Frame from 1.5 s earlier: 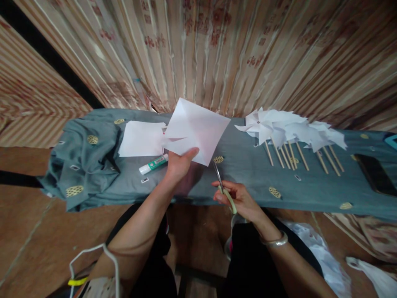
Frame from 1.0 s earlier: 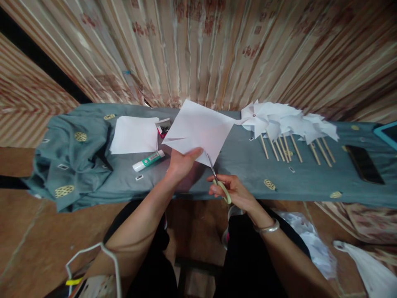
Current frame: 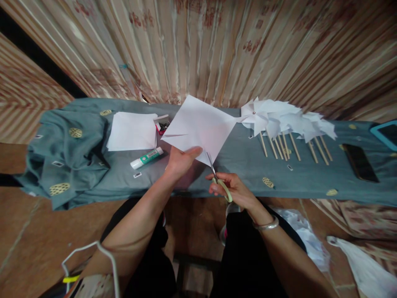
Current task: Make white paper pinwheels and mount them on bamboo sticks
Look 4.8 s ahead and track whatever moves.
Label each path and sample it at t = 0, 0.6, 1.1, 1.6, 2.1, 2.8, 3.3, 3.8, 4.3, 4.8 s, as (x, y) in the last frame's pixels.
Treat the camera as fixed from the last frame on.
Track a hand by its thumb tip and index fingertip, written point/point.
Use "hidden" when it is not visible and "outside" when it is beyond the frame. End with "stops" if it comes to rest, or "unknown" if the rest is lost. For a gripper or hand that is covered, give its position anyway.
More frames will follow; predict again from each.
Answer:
square of white paper with diagonal slits: (199, 130) (198, 130) (196, 130) (200, 133) (201, 133) (203, 135) (204, 136) (206, 136) (208, 139) (208, 140)
left hand: (203, 148)/(197, 141) (202, 148)/(198, 144) (201, 148)/(197, 142) (204, 151)/(197, 144) (205, 153)/(198, 146) (207, 154)/(201, 147) (208, 155)/(202, 149) (209, 157)/(204, 150) stops

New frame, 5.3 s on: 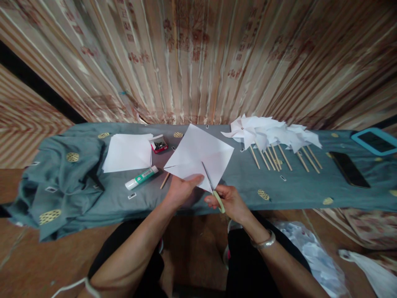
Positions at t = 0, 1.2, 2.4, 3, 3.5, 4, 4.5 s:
square of white paper with diagonal slits: (198, 157) (194, 167) (201, 162) (189, 147) (193, 147) stops
scissors with pale green handles: (213, 190) (256, 179) (232, 179) (215, 196) stops
left hand: (203, 175)/(197, 169) (188, 172)/(184, 165) (204, 174)/(197, 164) (195, 164)/(185, 149) (197, 166)/(188, 149) stops
right hand: (202, 201)/(207, 199) (245, 183)/(242, 177) (223, 174)/(221, 175) (212, 201)/(204, 202) (212, 199)/(203, 200) (213, 199)/(204, 198) (210, 202)/(205, 198)

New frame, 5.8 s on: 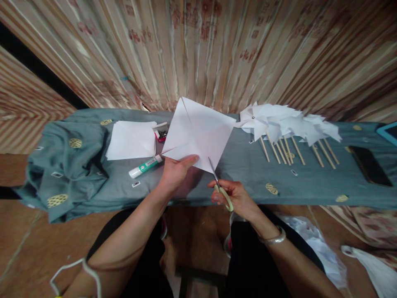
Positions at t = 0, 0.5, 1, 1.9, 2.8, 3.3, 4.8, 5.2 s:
square of white paper with diagonal slits: (198, 136) (197, 137) (202, 140) (204, 145) (205, 147) (206, 146) stops
left hand: (200, 155)/(191, 143) (200, 156)/(192, 143) (204, 161)/(196, 145) (205, 163)/(200, 155) (208, 166)/(202, 157) stops

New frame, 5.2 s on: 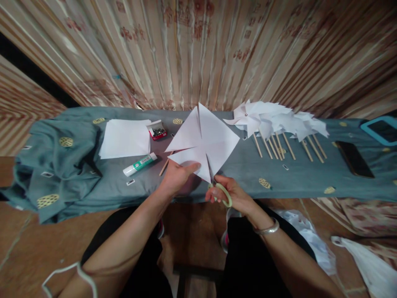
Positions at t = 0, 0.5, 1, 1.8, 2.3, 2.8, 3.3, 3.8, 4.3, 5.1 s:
square of white paper with diagonal slits: (203, 143) (197, 159) (212, 182) (171, 128) (181, 128) (192, 128) stops
scissors with pale green handles: (215, 183) (264, 168) (243, 167) (210, 154) (209, 175) (216, 174) stops
left hand: (201, 163)/(196, 155) (194, 175)/(190, 167) (204, 182)/(202, 176) (175, 142)/(173, 141) (182, 143)/(179, 139) (193, 144)/(189, 139) (193, 146)/(188, 136) (193, 146)/(186, 134) (193, 146)/(186, 134) (193, 149)/(188, 141)
right hand: (207, 193)/(206, 189) (247, 174)/(246, 167) (229, 174)/(230, 166) (200, 154)/(199, 157) (205, 184)/(196, 178) (214, 180)/(203, 177) (212, 180)/(203, 177) (212, 179)/(203, 177) (211, 179)/(202, 178) (209, 185)/(203, 179)

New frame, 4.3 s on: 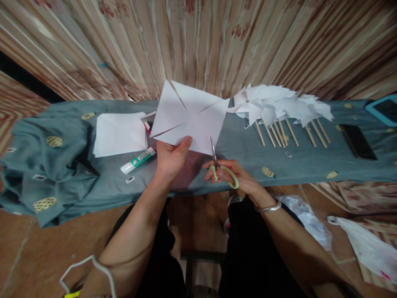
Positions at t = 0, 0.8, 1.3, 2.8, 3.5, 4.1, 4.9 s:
square of white paper with diagonal slits: (190, 118) (188, 121) (186, 120) (189, 127) (194, 129) (197, 132) (195, 134)
left hand: (192, 137)/(184, 125) (193, 141)/(186, 133) (190, 141)/(184, 133) (194, 146)/(186, 133) (197, 149)/(190, 139) (199, 151)/(193, 143) (199, 152)/(193, 144)
right hand: (214, 172)/(204, 171) (212, 178)/(204, 172) (209, 182)/(203, 174) (205, 183)/(204, 171) (204, 180)/(205, 172) (204, 177)/(209, 176) (203, 175)/(206, 175)

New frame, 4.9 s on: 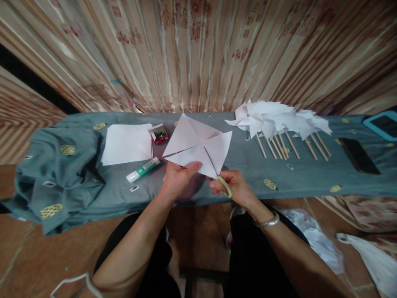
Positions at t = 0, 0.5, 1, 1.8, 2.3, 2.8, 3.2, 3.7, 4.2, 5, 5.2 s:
square of white paper with diagonal slits: (199, 145) (193, 153) (208, 161) stops
scissors with pale green handles: (218, 175) (239, 180) (253, 166) stops
left hand: (203, 163)/(197, 155) (201, 161)/(194, 154) (223, 192)/(219, 185) (210, 171)/(212, 158) (212, 173)/(212, 159) (213, 173)/(213, 160) (213, 175)/(210, 165) stops
right hand: (206, 186)/(210, 185) (233, 190)/(234, 180) (255, 170)/(259, 160) (222, 156)/(216, 150) (220, 145)/(219, 137) (228, 139)/(222, 135) (204, 153)/(195, 154) (201, 150)/(191, 149) (200, 150)/(190, 150) (197, 149)/(185, 145) (197, 145)/(189, 137)

